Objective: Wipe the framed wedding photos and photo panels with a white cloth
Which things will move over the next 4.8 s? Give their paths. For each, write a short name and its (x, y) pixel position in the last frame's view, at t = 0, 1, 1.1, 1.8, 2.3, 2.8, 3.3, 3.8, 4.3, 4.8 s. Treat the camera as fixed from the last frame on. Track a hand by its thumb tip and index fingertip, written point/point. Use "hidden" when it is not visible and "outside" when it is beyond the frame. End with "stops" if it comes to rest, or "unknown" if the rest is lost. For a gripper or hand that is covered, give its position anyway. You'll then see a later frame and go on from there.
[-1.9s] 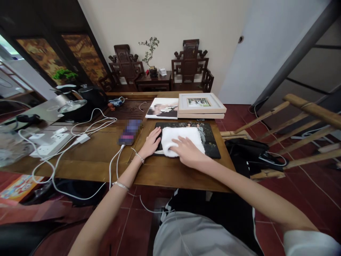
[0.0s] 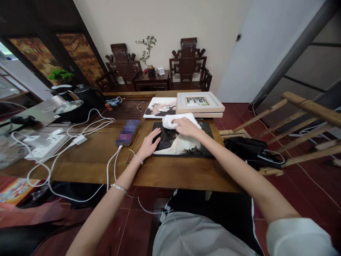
white folded cloth: (181, 122) (209, 140) (204, 130) (214, 150) (209, 143) (206, 129) (212, 158) (201, 125) (209, 147) (201, 130)
right hand: (178, 127)/(171, 127) (210, 152)/(201, 151) (204, 139)/(197, 139) (214, 167)/(203, 165) (209, 160)/(198, 158) (201, 139)/(195, 135) (213, 180)/(202, 178) (196, 132)/(190, 130) (206, 163)/(196, 159) (198, 139)/(191, 138)

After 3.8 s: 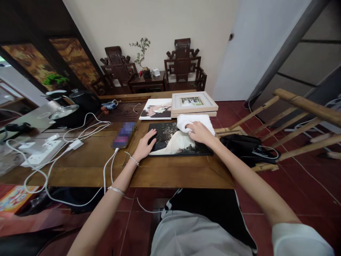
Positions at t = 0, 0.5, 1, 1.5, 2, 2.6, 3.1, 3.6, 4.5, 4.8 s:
white folded cloth: (195, 124) (203, 145) (195, 129) (189, 138) (184, 139) (178, 139) (177, 140) (173, 123) (183, 148) (180, 129)
right hand: (191, 132)/(185, 130) (201, 162)/(191, 158) (193, 139)/(186, 137) (185, 152)/(178, 147) (180, 152)/(172, 149) (173, 154)/(166, 150) (172, 152)/(166, 150) (166, 129)/(161, 127) (181, 166)/(172, 163) (173, 138)/(168, 135)

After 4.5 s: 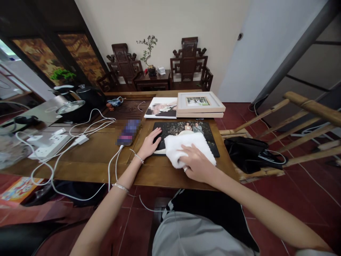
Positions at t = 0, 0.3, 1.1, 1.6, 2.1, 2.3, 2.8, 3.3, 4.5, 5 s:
white folded cloth: (188, 149) (185, 129) (191, 144) (174, 122) (197, 122) (204, 125) (212, 155) (202, 122) (196, 124) (196, 138)
right hand: (186, 166)/(177, 163) (178, 137)/(173, 134) (195, 162)/(186, 160) (168, 127)/(161, 128) (193, 131)/(187, 130) (203, 136)/(196, 133) (216, 177)/(207, 178) (202, 127)/(196, 129) (192, 131)/(187, 132) (190, 151)/(183, 146)

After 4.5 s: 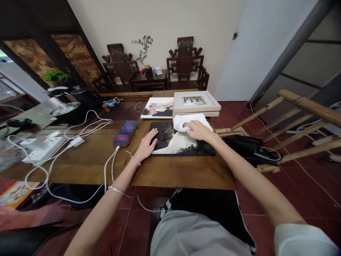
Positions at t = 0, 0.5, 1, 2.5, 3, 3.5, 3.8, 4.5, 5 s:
white folded cloth: (192, 123) (192, 137) (190, 145) (180, 140) (175, 122) (179, 148) (179, 146) (165, 135) (184, 142)
left hand: (157, 138)/(160, 131) (157, 138)/(160, 131) (157, 138)/(160, 132) (157, 139)/(160, 131) (157, 139)/(160, 131) (157, 139)/(160, 132) (157, 138)/(160, 132) (145, 132)/(149, 122) (158, 138)/(161, 131)
right hand: (188, 130)/(184, 131) (187, 150)/(180, 145) (186, 161)/(177, 157) (174, 155)/(167, 150) (166, 126)/(162, 123) (172, 165)/(165, 161) (174, 163)/(165, 158) (159, 149)/(153, 147) (184, 160)/(175, 158)

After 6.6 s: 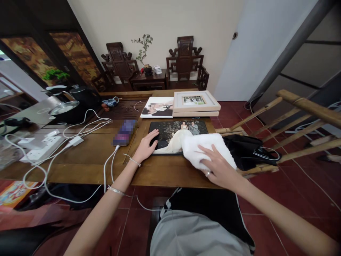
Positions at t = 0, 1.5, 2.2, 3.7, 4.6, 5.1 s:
white folded cloth: (208, 151) (204, 150) (188, 121) (183, 121) (185, 151) (176, 121)
right hand: (206, 169)/(196, 167) (201, 165)/(193, 163) (180, 123)/(179, 123) (181, 128)/(171, 126) (177, 168)/(171, 167) (173, 127)/(163, 125)

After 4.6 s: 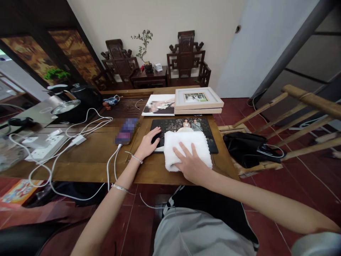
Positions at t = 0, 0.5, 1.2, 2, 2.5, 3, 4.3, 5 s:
white folded cloth: (187, 149) (178, 119) (181, 147) (178, 123) (173, 146) (180, 121) (209, 147) (200, 122)
right hand: (180, 166)/(173, 165) (175, 125)/(165, 123) (172, 163)/(166, 161) (171, 132)/(164, 128) (172, 161)/(163, 162) (176, 129)/(167, 126) (213, 166)/(200, 164) (203, 130)/(192, 130)

